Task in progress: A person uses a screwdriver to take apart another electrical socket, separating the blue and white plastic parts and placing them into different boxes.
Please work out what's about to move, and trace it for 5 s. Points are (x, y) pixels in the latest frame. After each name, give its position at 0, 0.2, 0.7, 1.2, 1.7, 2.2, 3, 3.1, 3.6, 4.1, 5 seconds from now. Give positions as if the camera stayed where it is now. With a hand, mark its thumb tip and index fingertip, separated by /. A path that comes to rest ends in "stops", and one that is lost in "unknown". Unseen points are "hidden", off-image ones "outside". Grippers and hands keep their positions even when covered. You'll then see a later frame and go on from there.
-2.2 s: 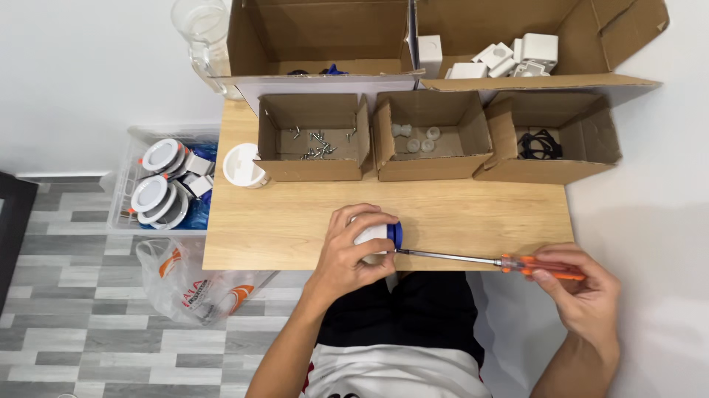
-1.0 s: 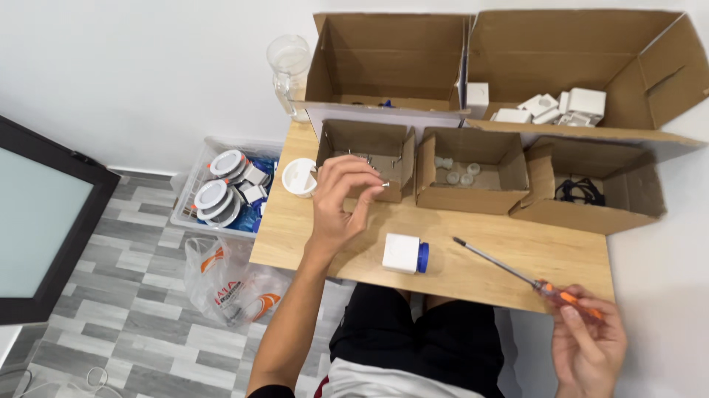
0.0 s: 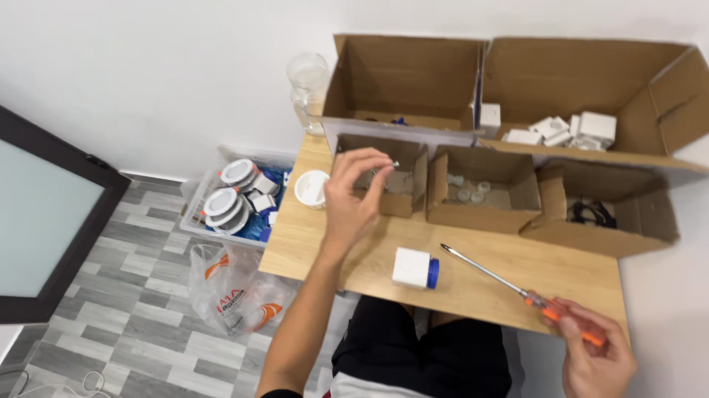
orange-handled screwdriver: (524, 294) (527, 303) (542, 313) (545, 320) (542, 333) (534, 330) (533, 324) stops
white plastic socket housing: (411, 268) (411, 268) (413, 270) (425, 270) (428, 271) (427, 270) (426, 270) (426, 270) (425, 271) (426, 268) (424, 266)
blue socket with flip lid: (433, 273) (433, 273) (433, 273) (444, 269) stops
left hand: (388, 170)/(390, 164) (380, 171)/(387, 158) (435, 296)/(427, 251) (441, 291)/(438, 259) (447, 291)/(447, 269) (442, 288)/(450, 271) (444, 289)/(450, 273) (443, 289)/(450, 274) (440, 291)/(449, 274) (440, 290)/(450, 276) (437, 288)/(444, 277)
right hand: (565, 316)/(572, 311) (587, 323)/(583, 318) (611, 330)/(605, 328) (616, 338)/(609, 337) (612, 343)/(603, 345) (597, 334)/(586, 339) (573, 345)/(575, 317) (582, 332)/(557, 337) (569, 356)/(573, 323) (569, 353)/(579, 342) (584, 333)/(564, 325)

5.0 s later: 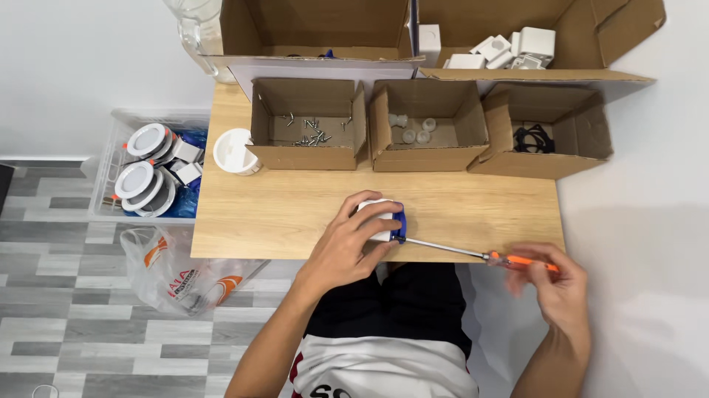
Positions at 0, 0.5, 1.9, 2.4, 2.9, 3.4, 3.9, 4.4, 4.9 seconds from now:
orange-handled screwdriver: (484, 255) (485, 257) (485, 258) (483, 257) (483, 264) (488, 257) (481, 218) (460, 200) (456, 204)
small silver screw: hidden hidden (394, 243) (393, 243) (392, 242) hidden hidden hidden (358, 178)
left hand: (394, 241)/(399, 228) (390, 244)/(398, 233) (386, 242)/(394, 240) (384, 241)/(391, 240) (385, 240)/(389, 241) (382, 239)/(391, 241) (387, 241)/(390, 243) (390, 239)/(391, 242) (357, 180)/(361, 178)
right hand: (532, 255)/(514, 250) (524, 277)/(539, 266) (525, 268)/(528, 259) (519, 273)/(516, 251) (528, 289)/(536, 298) (523, 281)/(533, 273) (508, 238)/(520, 237) (485, 219)/(501, 194) (480, 223)/(491, 208)

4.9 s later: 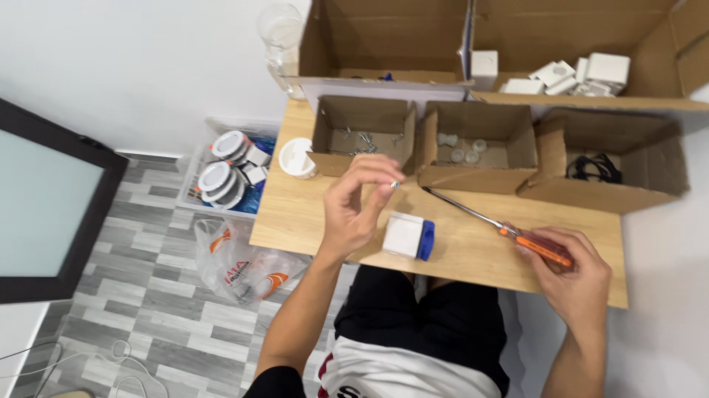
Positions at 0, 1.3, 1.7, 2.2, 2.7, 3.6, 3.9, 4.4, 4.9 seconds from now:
white plastic socket housing: (403, 235) (403, 235) (402, 234) (406, 228) (396, 219) (380, 203) stops
blue socket with flip lid: (427, 240) (427, 240) (427, 239) (430, 238) (440, 235) (474, 250) (483, 272) (497, 282) (494, 279)
black rubber gasket: hidden hidden hidden hidden hidden (467, 231) (560, 212) (604, 165) hidden
left hand: (393, 186)/(397, 185) (368, 141)/(370, 139) (413, 240)/(404, 211) (411, 232)/(414, 210) (424, 215)/(430, 199) (462, 228)/(470, 226) (531, 210)/(537, 207) (599, 154)/(599, 157) (511, 318)/(501, 243)
right hand: (521, 247)/(534, 233) (515, 246)/(524, 234) (505, 246)/(519, 231) (417, 261)/(430, 215) (434, 256)/(448, 214) (451, 259)/(502, 236) (459, 280)/(515, 259) (472, 291)/(528, 271) (468, 297)/(529, 282)

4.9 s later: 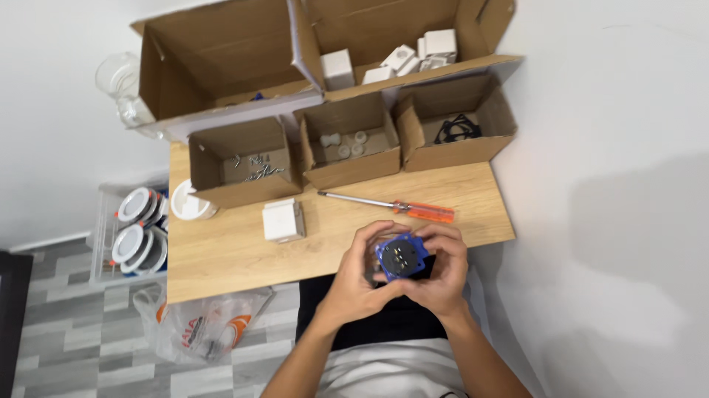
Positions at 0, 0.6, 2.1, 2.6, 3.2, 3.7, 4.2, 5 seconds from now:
orange-handled screwdriver: (390, 205) (387, 212) (391, 284) (387, 289) (374, 293) (377, 293) (373, 291) (372, 287)
blue socket with flip lid: (401, 256) (349, 242) (353, 230) (346, 234) (333, 237) (339, 236) (335, 230) (337, 229)
left hand: (414, 288)/(391, 223) (316, 246)/(337, 215) (325, 213)/(337, 216) (318, 215)/(329, 220) (299, 223)/(312, 228) (304, 224)/(319, 226) (296, 220)/(313, 221) (298, 221)/(315, 221)
right hand: (383, 281)/(430, 248) (399, 225)/(398, 209) (397, 319)/(396, 287) (398, 324)/(392, 289) (385, 328)/(381, 294) (386, 329)/(383, 295) (383, 322)/(378, 295) (386, 319)/(379, 294)

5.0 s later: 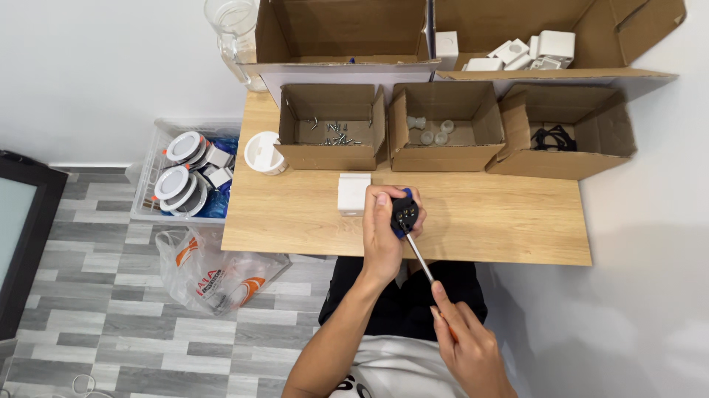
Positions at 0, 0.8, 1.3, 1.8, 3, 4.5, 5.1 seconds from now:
orange-handled screwdriver: (431, 279) (431, 288) (433, 288) (481, 252) (451, 233) hidden (448, 225)
blue socket with flip lid: (404, 213) (411, 215) (397, 216) (373, 248) (422, 209) (426, 217) (421, 215)
left hand: (385, 195)/(400, 199) (396, 194)/(410, 201) (376, 198)/(392, 202) (352, 239)/(376, 237) (422, 230)/(405, 201) (394, 195)/(438, 198) (401, 195)/(432, 199)
right hand: (436, 313)/(438, 287) (442, 327)/(436, 285) (447, 328)/(441, 291) (491, 278)/(493, 264) (451, 240)/(448, 220) (431, 221)/(435, 203) (431, 177)/(435, 195)

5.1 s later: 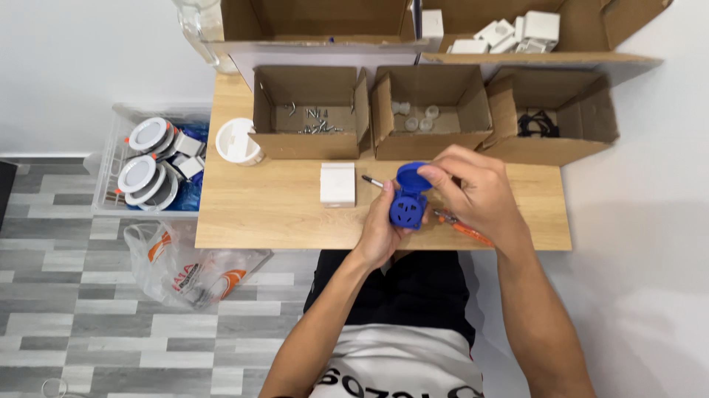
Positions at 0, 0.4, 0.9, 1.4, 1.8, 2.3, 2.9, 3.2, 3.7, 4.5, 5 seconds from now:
blue socket with flip lid: (409, 202) (408, 200) (407, 200) (408, 202) (407, 203) (406, 204) (418, 200) (419, 203) (433, 202) (471, 224) (455, 158)
left hand: (387, 182)/(418, 186) (388, 179)/(423, 180) (389, 177)/(423, 180) (388, 179)/(420, 177) (387, 179)/(420, 178) (378, 178)/(418, 175) (405, 193)/(410, 176) (427, 224)/(411, 181) (450, 250)/(419, 159) (446, 260)/(446, 203) (441, 192)/(414, 169)
right hand: (420, 163)/(423, 182) (419, 158)/(424, 179) (417, 158)/(423, 177) (419, 175)/(420, 181) (416, 200)/(417, 186) (411, 221)/(411, 204) (420, 222)/(433, 197) (446, 215)/(449, 192) (449, 220)/(467, 193) (488, 234)/(515, 214) (478, 199)/(495, 159)

